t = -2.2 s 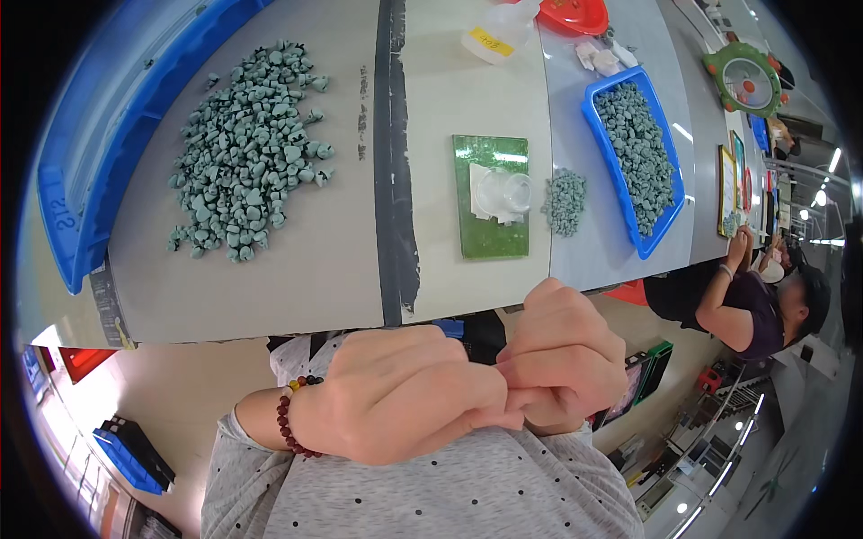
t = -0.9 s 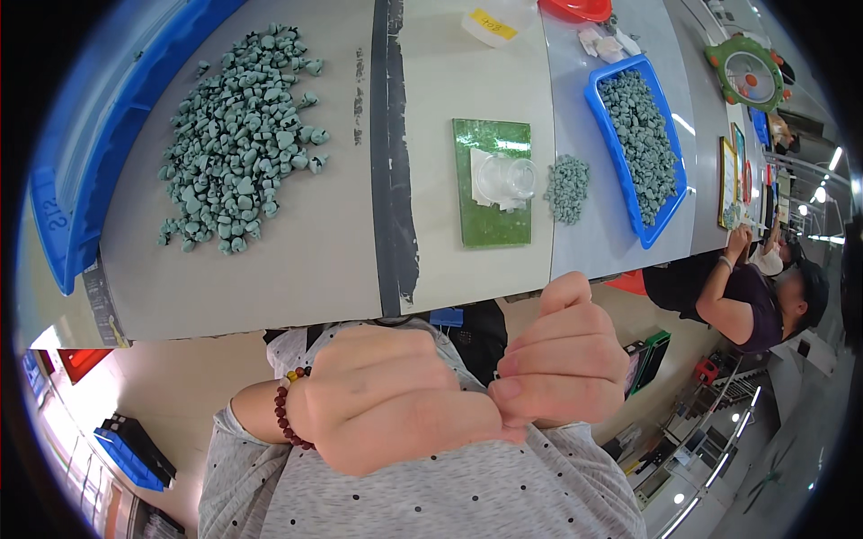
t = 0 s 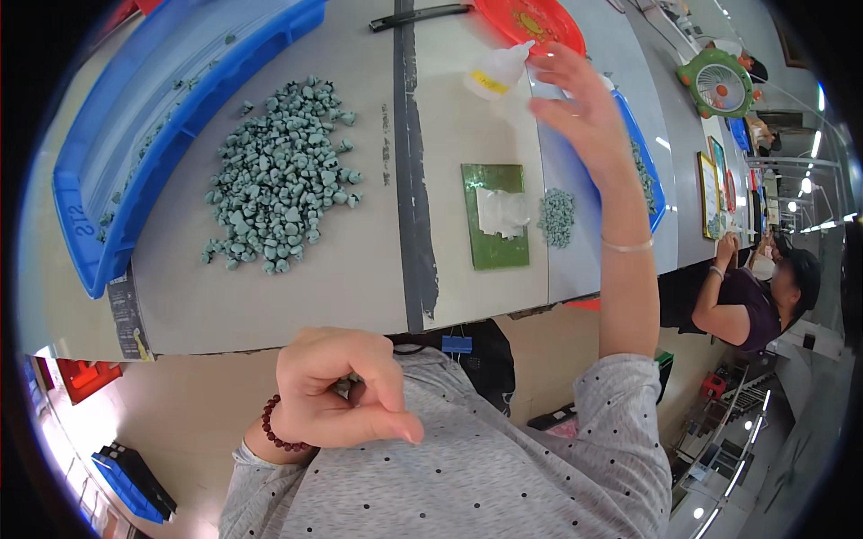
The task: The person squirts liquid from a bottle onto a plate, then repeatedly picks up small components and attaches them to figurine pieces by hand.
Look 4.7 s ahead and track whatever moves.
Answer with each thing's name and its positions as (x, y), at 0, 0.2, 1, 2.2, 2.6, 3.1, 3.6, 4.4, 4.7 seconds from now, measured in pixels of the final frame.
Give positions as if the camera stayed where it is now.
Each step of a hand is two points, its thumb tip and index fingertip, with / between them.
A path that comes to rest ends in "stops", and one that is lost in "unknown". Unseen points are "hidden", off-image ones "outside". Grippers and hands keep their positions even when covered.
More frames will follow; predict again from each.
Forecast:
squeeze bottle with yellow label: (495, 74) (502, 70) (597, 239) (541, 102) (483, 67) stops
handful of gray-green figurine pieces: (351, 389) (336, 387) (340, 313) hidden (348, 337) (388, 313) hidden hidden hidden
left hand: (421, 432)/(383, 405) (404, 420)/(364, 399) (381, 304)/(359, 305) (326, 285)/(328, 292) (340, 278)/(343, 286) (379, 253)/(396, 291) (404, 302)/(416, 322) (483, 332)/(485, 334) (474, 328)/(482, 327)
right hand: (545, 84)/(545, 52) (494, 89)/(494, 57) (590, 253)/(596, 228) (542, 115)/(538, 94) (561, 103)/(568, 79) (581, 226)/(581, 219) (581, 230)/(585, 227) (514, 316)/(530, 314) (505, 337)/(518, 326)

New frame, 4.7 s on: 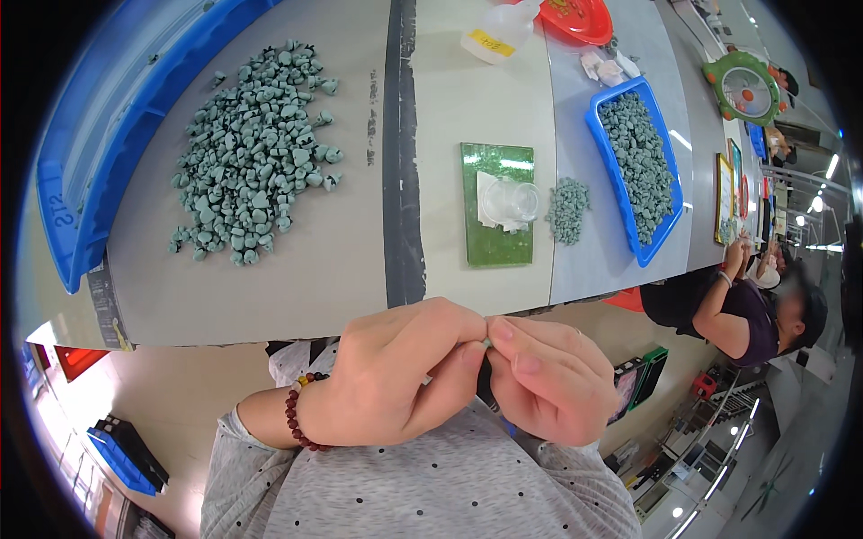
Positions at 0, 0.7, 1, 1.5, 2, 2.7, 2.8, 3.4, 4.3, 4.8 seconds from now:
handful of gray-green figurine pieces: hidden hidden hidden (402, 300) (367, 334) (387, 349) (390, 352) (394, 379) (397, 394) (399, 403)
tiny gray-green component: (485, 342) (499, 365) (507, 378) (548, 214) (566, 234) (524, 363) (521, 363) (507, 375) (490, 373) hidden
gray-green figurine piece: hidden hidden hidden hidden hidden (462, 343) (462, 358) (488, 384) (483, 386) (494, 406)
left hand: (461, 341)/(472, 341) (476, 364)/(478, 361) (483, 378)/(483, 373) (379, 229)/(408, 265) (346, 254)/(421, 287) (454, 362)/(460, 334) (455, 372)/(465, 340) (466, 388)/(453, 370) (458, 393)/(453, 396) (469, 407)/(466, 410)
right hand: (498, 352)/(513, 346) (488, 353)/(508, 345) (479, 370)/(509, 358) (561, 215)/(564, 212) (569, 234)/(574, 229) (508, 356)/(515, 344) (525, 366)/(522, 347) (495, 359)/(515, 350) (488, 366)/(508, 380) (489, 396)/(530, 408)

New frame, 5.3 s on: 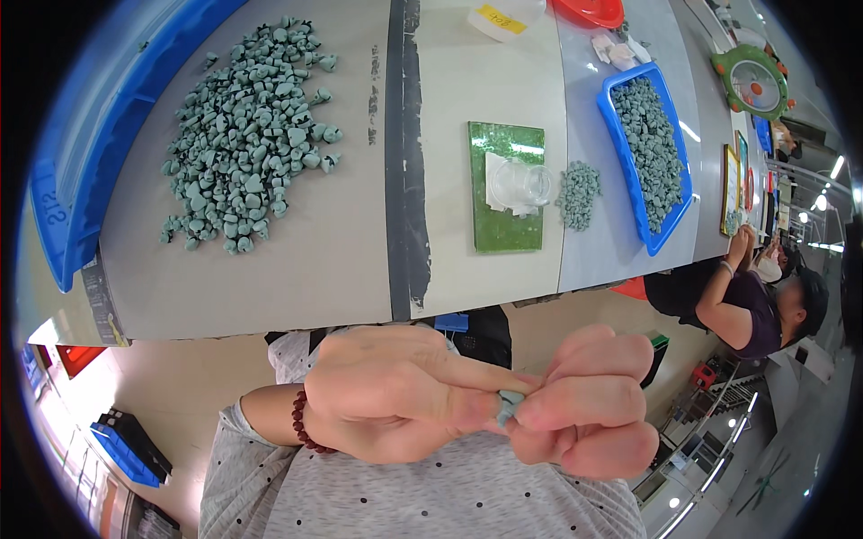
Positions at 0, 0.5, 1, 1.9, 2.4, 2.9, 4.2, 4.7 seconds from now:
handful of gray-green figurine pieces: (415, 388) (425, 375) (434, 363) (414, 300) (416, 335) (462, 338) (418, 342) (408, 351)
gray-green figurine piece: (508, 406) (510, 401) (518, 389) hidden hidden hidden hidden hidden
tiny gray-green component: hidden hidden hidden hidden hidden (520, 340) (550, 194) (552, 312)
left hand: (484, 405)/(475, 415) (484, 408)/(483, 407) (496, 391)/(514, 358) (380, 230)/(415, 240) (423, 263)/(424, 330) (507, 347)/(512, 348) (480, 372)/(497, 342) (482, 348)/(487, 348)
right hand: (506, 396)/(569, 436) (505, 405)/(566, 432) (477, 389)/(497, 345) (657, 222)/(660, 211) (598, 231)/(602, 224) (516, 339)/(529, 333) (561, 203)/(568, 198) (546, 301)/(560, 298)

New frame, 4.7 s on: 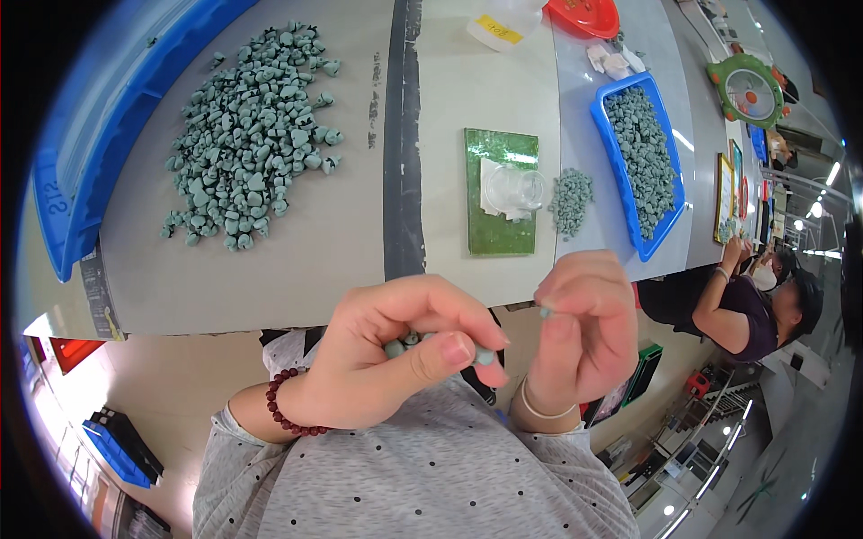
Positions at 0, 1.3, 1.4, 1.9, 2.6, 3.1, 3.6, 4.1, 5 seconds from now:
handful of gray-green figurine pieces: (403, 345) (393, 362) (390, 368) hidden hidden (440, 350) (430, 291) hidden hidden
tiny gray-green component: (545, 311) (511, 360) (510, 359) hidden hidden hidden hidden hidden hidden
gray-green figurine piece: (483, 356) (500, 369) (502, 369) (508, 378) (519, 385) (521, 370) hidden hidden hidden
left hand: (476, 341)/(481, 345) (471, 380)/(463, 352) (473, 375)/(465, 355) (478, 375)/(477, 367) (466, 376)/(479, 389) (503, 376)/(490, 350) (431, 266)/(439, 285) (380, 257)/(410, 283) (479, 341)/(470, 342)
right hand: (538, 301)/(552, 297) (505, 358)/(529, 355) (503, 360)/(528, 363) (504, 373)/(521, 370) (522, 398)/(551, 412) (496, 376)/(522, 367) (669, 191)/(680, 177) (606, 207)/(606, 199) (497, 334)/(508, 329)

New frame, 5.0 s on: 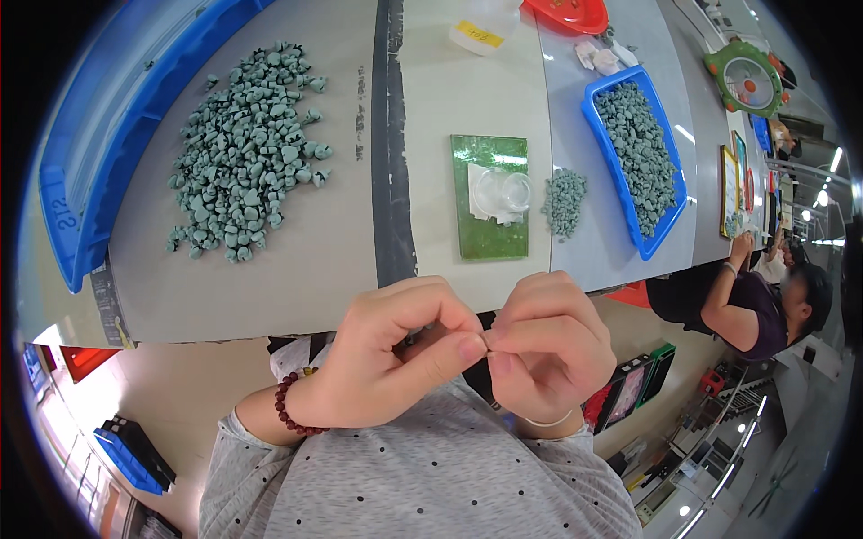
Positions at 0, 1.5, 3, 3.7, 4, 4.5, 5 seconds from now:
handful of gray-green figurine pieces: hidden hidden hidden (360, 277) (360, 301) (394, 329) (423, 353)
gray-green figurine piece: hidden hidden (460, 381) (652, 199) hidden hidden hidden
left hand: (467, 345)/(460, 346) (397, 292)/(459, 304) (455, 405)/(422, 385) (358, 280)/(367, 252) (346, 259)/(398, 266) (399, 286)/(404, 317) (478, 332)/(477, 326)
right hand: (487, 338)/(493, 333) (549, 211)/(550, 205) (479, 379)/(486, 369) (638, 201)/(654, 193) (647, 198)/(654, 188) (599, 202)/(603, 196) (568, 287)/(569, 293)

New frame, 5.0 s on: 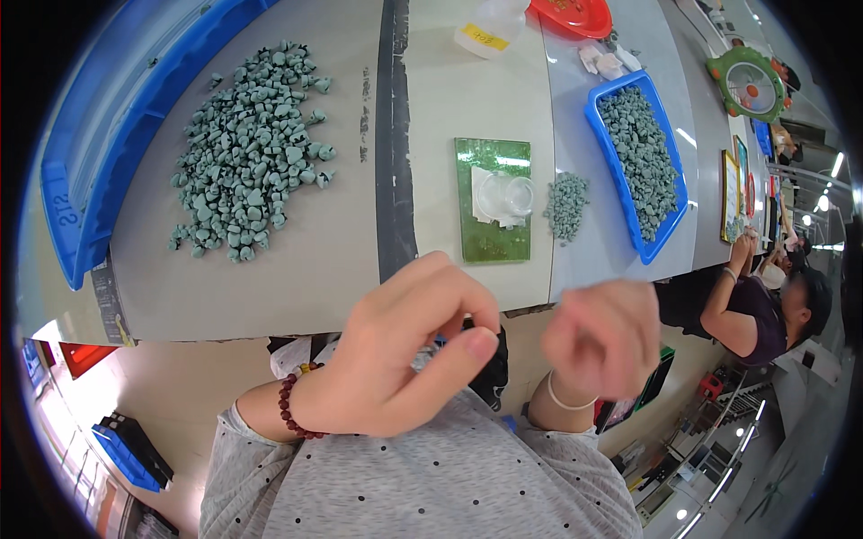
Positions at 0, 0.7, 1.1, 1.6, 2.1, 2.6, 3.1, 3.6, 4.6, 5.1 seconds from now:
handful of gray-green figurine pieces: (427, 356) (403, 340) (387, 329) (381, 327) (376, 325) (375, 324) (381, 338) (388, 352) hidden hidden
tiny gray-green component: hidden hidden (539, 207) (564, 234) (485, 351) (480, 330) hidden hidden hidden hidden
gray-green figurine piece: hidden hidden (428, 328) (424, 336) (443, 329) (447, 324) (454, 339) (470, 350) hidden hidden
left hand: (481, 336)/(480, 330) (481, 341)/(485, 337) (429, 345)/(466, 313) (404, 330)/(439, 327) (438, 336)/(429, 301) (433, 340)/(417, 312) (454, 356)/(411, 343) (459, 360)/(445, 329) (360, 262)/(357, 237) (352, 237)/(364, 254)
right hand: (570, 292)/(572, 298) (516, 330)/(531, 331) (555, 218)/(557, 212) (570, 238)/(577, 230) (494, 336)/(499, 331) (492, 322)/(501, 319) (486, 338)/(489, 327) (481, 357)/(515, 347) (642, 196)/(659, 184) (571, 249)/(591, 239)

